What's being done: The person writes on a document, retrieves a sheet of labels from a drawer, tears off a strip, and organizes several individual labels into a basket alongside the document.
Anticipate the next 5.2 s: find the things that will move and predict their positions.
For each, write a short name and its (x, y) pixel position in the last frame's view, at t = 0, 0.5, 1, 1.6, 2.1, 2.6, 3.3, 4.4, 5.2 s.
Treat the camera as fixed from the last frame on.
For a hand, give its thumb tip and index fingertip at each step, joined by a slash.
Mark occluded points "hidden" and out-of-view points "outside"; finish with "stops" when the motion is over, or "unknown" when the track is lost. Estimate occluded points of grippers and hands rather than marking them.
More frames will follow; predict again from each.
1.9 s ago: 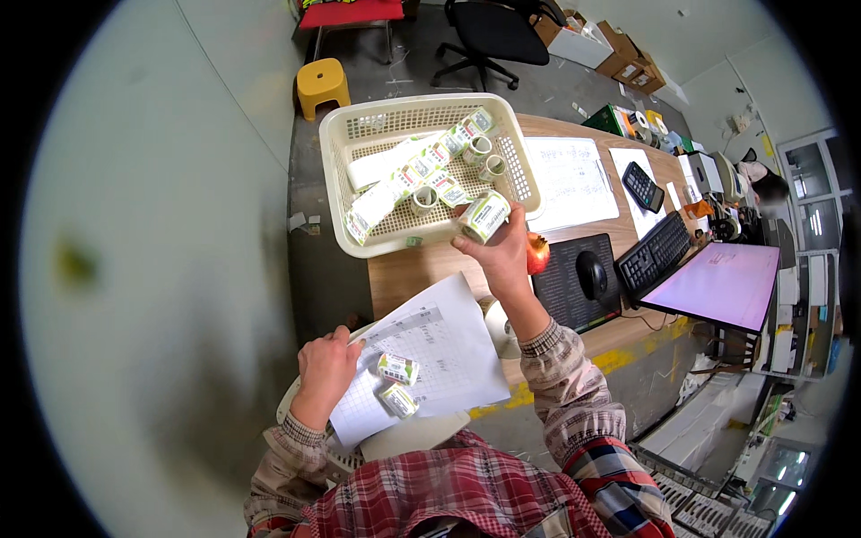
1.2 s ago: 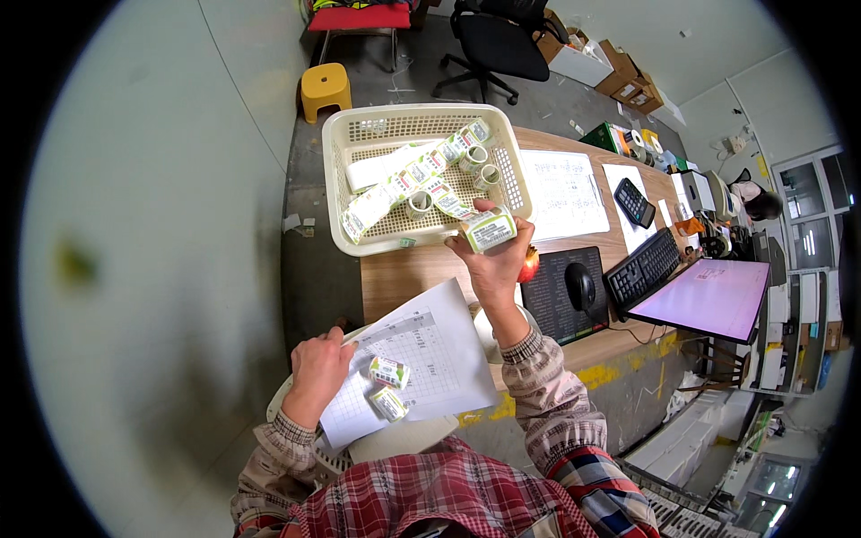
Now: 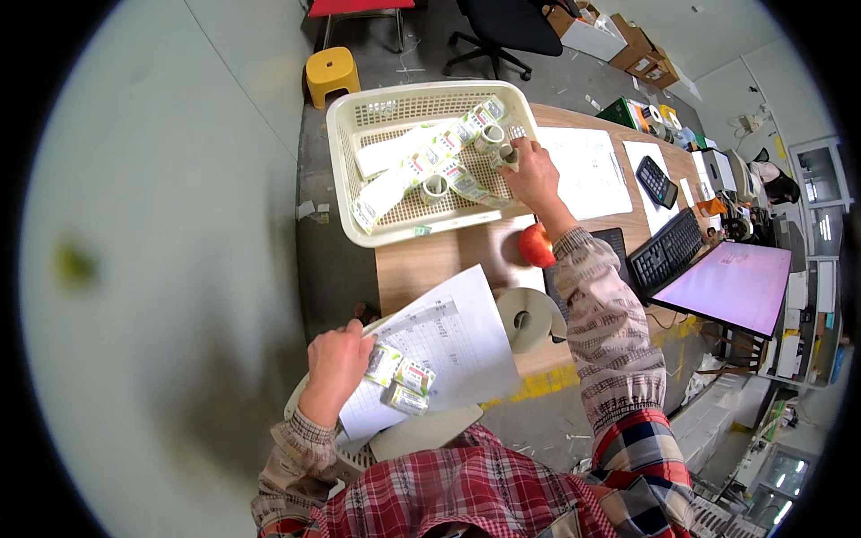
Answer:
printed paper document: (437, 347) (440, 347) (434, 343) (440, 347) (439, 347) (438, 343) (436, 337) (417, 272) (409, 261)
cream plastic carrying basket: (366, 437) (362, 429) (360, 423) (361, 436) (362, 436) (370, 432) (380, 427) hidden hidden
small green-white label roll: (504, 157) (506, 178) (520, 170) (502, 194) (502, 196) (503, 198) (484, 156) hidden hidden
right hand: (504, 167)/(515, 147) (517, 173)/(519, 170) (527, 171)/(512, 168) (483, 215)/(504, 169) (482, 216)/(509, 175) (484, 217)/(510, 178) (488, 172)/(497, 148) (488, 165)/(489, 145) (481, 157)/(476, 140)

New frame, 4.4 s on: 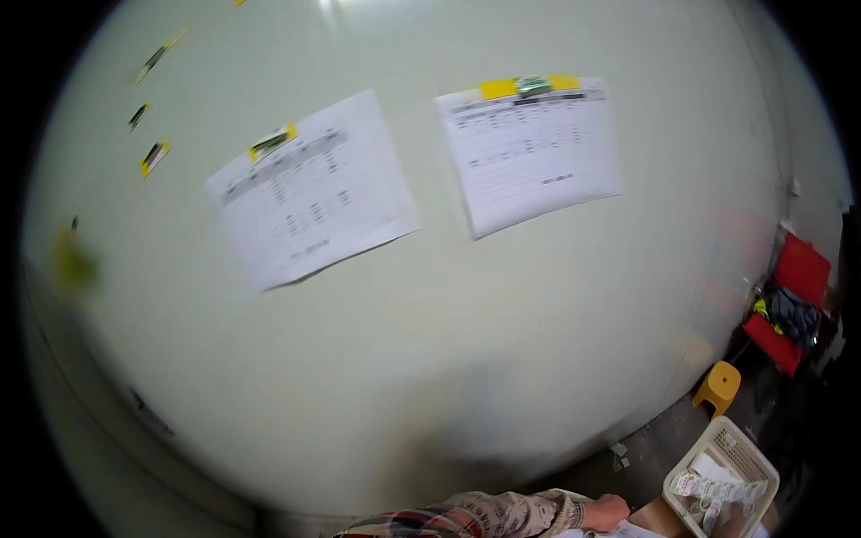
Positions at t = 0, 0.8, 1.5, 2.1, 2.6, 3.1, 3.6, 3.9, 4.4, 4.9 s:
printed paper document: (626, 533) (629, 525) (631, 520) outside outside outside outside outside outside outside
small green-white label roll: hidden hidden hidden (716, 498) outside outside outside outside outside outside
small green-white label roll: (742, 498) (742, 498) (742, 498) (742, 498) (742, 498) (736, 503) (743, 507) (711, 515) (704, 525) (699, 531)
left hand: (612, 523)/(613, 519) (627, 517)/(629, 508) (622, 523)/(625, 513) (597, 518)/(592, 515) (609, 524)/(607, 515) stops
right hand: (721, 513)/(733, 504) (723, 506)/(732, 494) (725, 510)/(733, 499) (722, 499)/(724, 492) outside (734, 512)/(746, 492) (728, 523)/(733, 519) (701, 519)/(719, 507) (697, 531)/(719, 513) (712, 527)/(712, 509)

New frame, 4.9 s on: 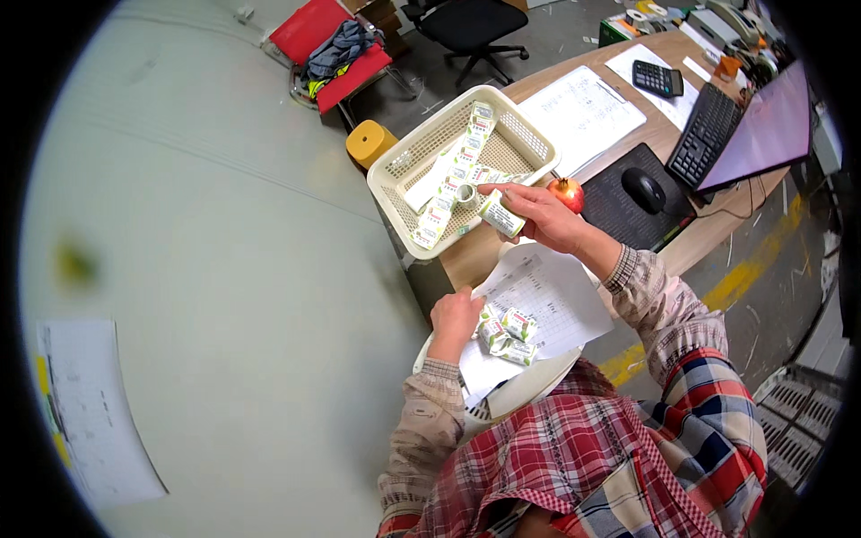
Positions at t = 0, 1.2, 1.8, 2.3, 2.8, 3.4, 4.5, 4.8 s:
printed paper document: (535, 307) (539, 309) (530, 289) (508, 270) (490, 286) (404, 419) (419, 429) (419, 425)
cream plastic carrying basket: (491, 397) (488, 394) (494, 371) (484, 357) (448, 376) hidden hidden hidden
small green-white label roll: (502, 215) (515, 216) (505, 289) hidden hidden (416, 484) (432, 479) (433, 474)
left hand: (482, 301)/(468, 303) (483, 298)/(467, 299) (490, 278)/(477, 279) (476, 273)/(468, 276) (467, 311)/(457, 311) (400, 436)/(395, 437) (416, 459)/(411, 463) (417, 456)/(413, 460)
right hand: (504, 195)/(480, 192) (504, 196)/(480, 198) (531, 282)/(519, 259) (519, 280)/(504, 260) (515, 322)/(504, 309) (453, 442)/(424, 441) (465, 450)/(448, 448) (468, 444)/(450, 444)

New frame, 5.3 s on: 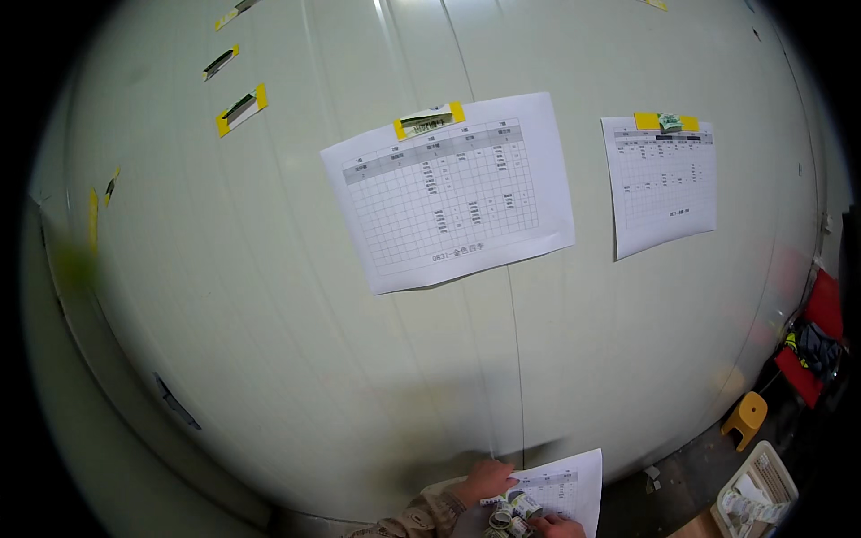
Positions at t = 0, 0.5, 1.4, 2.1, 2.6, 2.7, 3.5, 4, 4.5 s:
printed paper document: (557, 492) (558, 489) (542, 491) (519, 516) (534, 502) (536, 501) (590, 497) (624, 489) (634, 508)
cream plastic carrying basket: (451, 500) (452, 498) (441, 496) outside (436, 535) (436, 533) (471, 491) (547, 485) (589, 467)
small green-white label roll: (525, 506) (526, 503) (518, 502) (512, 502) (507, 501) (508, 501) (569, 494) (602, 487) (626, 488)
left hand: (515, 483)/(506, 477) (516, 481)/(506, 475) (510, 479)/(500, 473) (481, 500)/(478, 497) (506, 476)/(498, 469) (507, 475)/(499, 468) (557, 469)/(548, 459) (613, 462)/(606, 453) (642, 463)/(637, 452)
right hand: (530, 532)/(532, 522) (529, 533)/(531, 517) (523, 532)/(526, 518) outside/(530, 523) (511, 528)/(520, 503) (511, 528)/(521, 503) (620, 514)/(619, 500) (683, 488)/(679, 492) (739, 522)/(742, 514)

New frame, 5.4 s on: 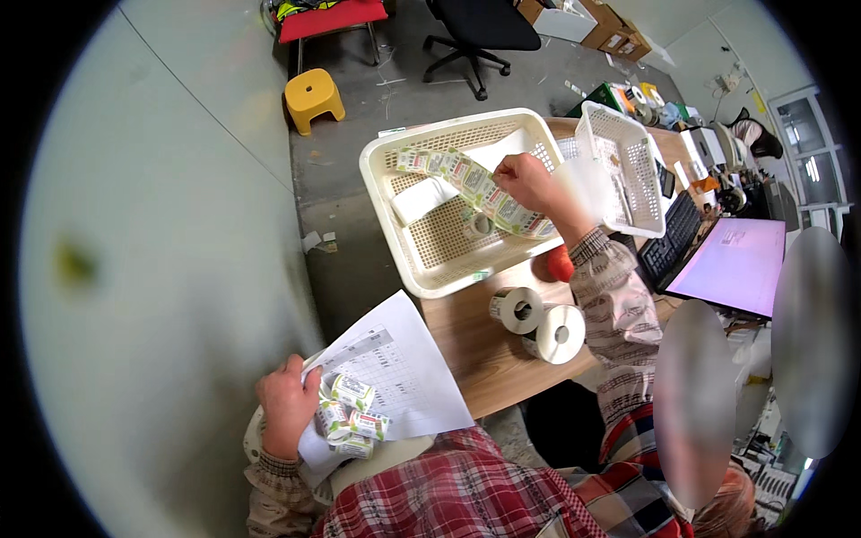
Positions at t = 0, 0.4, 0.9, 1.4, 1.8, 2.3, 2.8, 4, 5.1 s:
printed paper document: (387, 377) (393, 374) (393, 376) (394, 377) (392, 377) (372, 381) (357, 370) (390, 364) (402, 348)
cream plastic carrying basket: (320, 464) (324, 469) (325, 470) (325, 474) (325, 472) (317, 464) (304, 450) (312, 452) (309, 424)
small green-white label roll: (352, 391) (355, 392) (356, 391) (355, 393) (354, 392) (341, 396) (329, 382) (353, 371) (366, 361)
long green-white label strip: (474, 186) (461, 177) (461, 177) (461, 177) (461, 177) (461, 177) (467, 187) (466, 160) (326, 467)
curved green-white label strip: hidden (488, 163) (489, 163) (488, 165) (507, 142) (519, 159) (532, 176) stops
left hand: (316, 373)/(299, 376) (318, 373)/(302, 376) (318, 371)/(302, 375) (318, 372)/(302, 375) (317, 373)/(301, 376) (308, 376)/(291, 383) (297, 358)/(278, 360) (320, 347)/(303, 350) (330, 335)/(310, 335)
right hand: (498, 178)/(498, 178) (513, 172)/(510, 177) (511, 174)/(507, 179) (510, 173)/(508, 179) (503, 162)/(509, 149) (485, 165)/(486, 165) (492, 178)/(491, 177) (512, 197)/(513, 200) (384, 439)/(386, 433)

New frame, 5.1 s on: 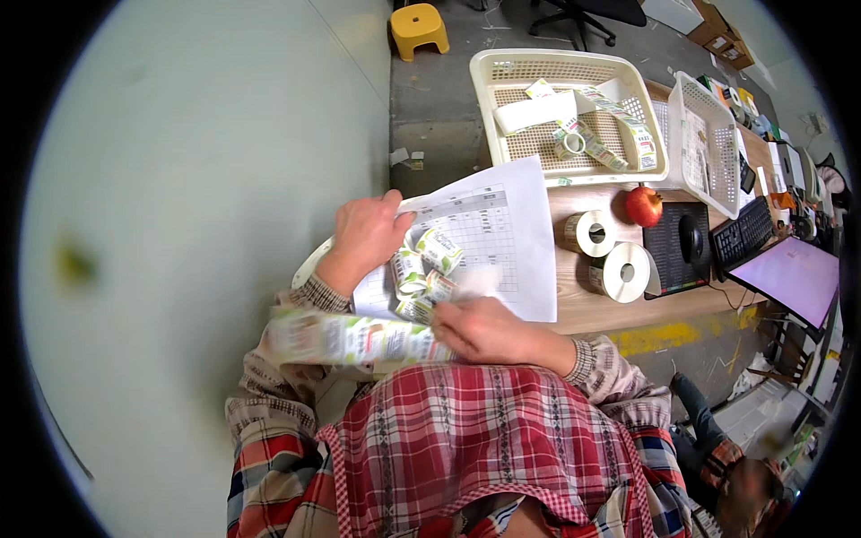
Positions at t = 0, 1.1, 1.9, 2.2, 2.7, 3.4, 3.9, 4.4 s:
printed paper document: (478, 245) (460, 255) (465, 260) (468, 262) (467, 258) (459, 232) (426, 245) (401, 306)
cream plastic carrying basket: (363, 303) (365, 338) (365, 341) (367, 340) (366, 345) (368, 307) (379, 333) (367, 382)
small green-white label roll: (439, 250) (417, 267) (422, 263) (422, 264) (429, 257) hidden hidden hidden
long green-white label strip: (370, 339) (444, 292) (448, 292) (448, 292) (465, 286) (432, 275) (436, 281) (415, 334)
short green-white label strip: (592, 143) (576, 141) (596, 193) (597, 195) (473, 177) (415, 325) (420, 338) hidden
left hand: (410, 217)/(389, 214) (383, 240)/(364, 242) (388, 232)/(369, 232) (390, 233)/(370, 232) (397, 226)/(378, 223) (387, 233)/(377, 235) (367, 272)/(359, 270) (354, 338)/(345, 336)
right hand: (439, 324)/(443, 319) (588, 160)/(600, 146) (603, 221)/(603, 212) (601, 222)/(603, 214) (555, 255)/(553, 243) (494, 272)/(476, 253) (489, 252)/(470, 239) (471, 311)/(452, 293)

